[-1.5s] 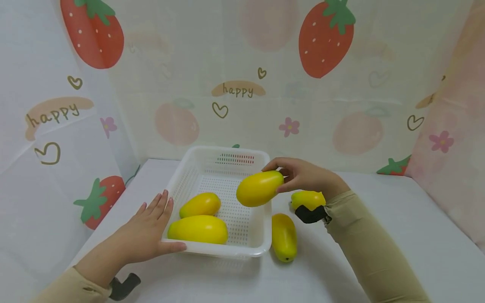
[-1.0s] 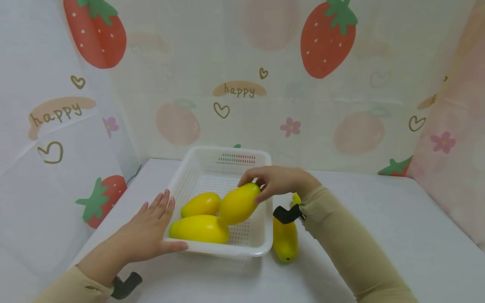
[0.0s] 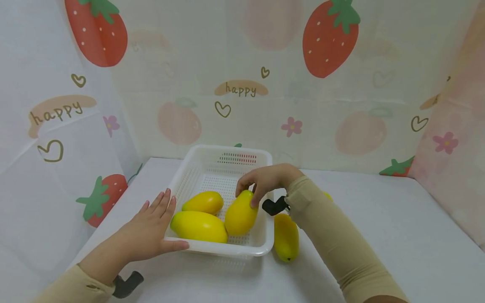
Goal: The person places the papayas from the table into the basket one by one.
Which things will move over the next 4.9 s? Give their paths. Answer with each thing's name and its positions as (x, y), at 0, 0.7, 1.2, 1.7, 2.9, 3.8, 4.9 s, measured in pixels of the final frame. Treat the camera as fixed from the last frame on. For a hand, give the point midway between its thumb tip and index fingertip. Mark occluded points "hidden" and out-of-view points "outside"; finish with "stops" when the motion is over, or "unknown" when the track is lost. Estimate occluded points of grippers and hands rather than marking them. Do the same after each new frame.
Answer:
right hand: (241, 199) (239, 205) (239, 200) (239, 200) (260, 176) (303, 175) (311, 197)

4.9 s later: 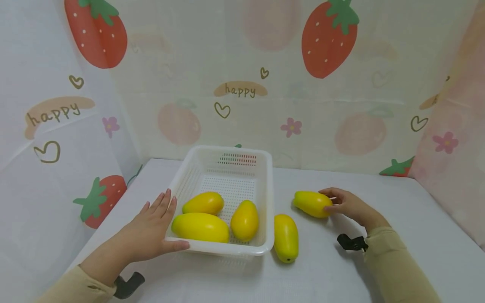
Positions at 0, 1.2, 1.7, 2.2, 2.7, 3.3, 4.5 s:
tapered yellow papaya: (313, 204) (315, 193) (312, 173) (286, 159) (255, 153) (222, 157) (210, 180)
right hand: (311, 198) (312, 189) (309, 171) (286, 159) (257, 153) (226, 156) (212, 176)

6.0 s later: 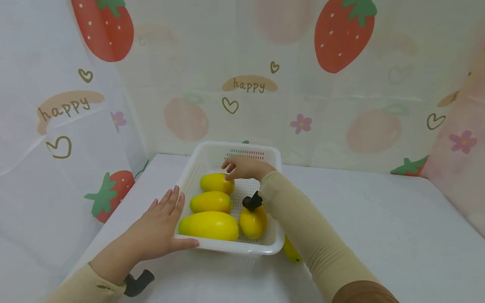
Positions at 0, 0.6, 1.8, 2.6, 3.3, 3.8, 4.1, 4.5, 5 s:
yellow-green papaya: (291, 251) (291, 251) (291, 251) (291, 251) (305, 243) (311, 244) (315, 246) (315, 245) (314, 242)
right hand: (222, 173) (227, 162) (288, 168) (284, 207) (288, 221) (299, 225) (301, 227) stops

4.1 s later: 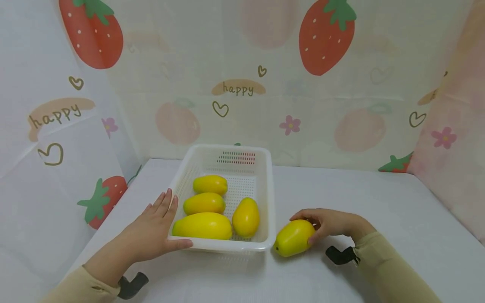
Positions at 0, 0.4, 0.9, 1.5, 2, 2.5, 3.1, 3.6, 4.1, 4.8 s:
yellow-green papaya: (295, 238) (296, 238) (296, 236) (305, 215) (301, 193) (273, 180) (243, 172) (236, 181) (237, 184) (239, 190)
right hand: (291, 226) (293, 227) (295, 226) (303, 208) (298, 189) (272, 176) (243, 169) (236, 176) (237, 179) (236, 182)

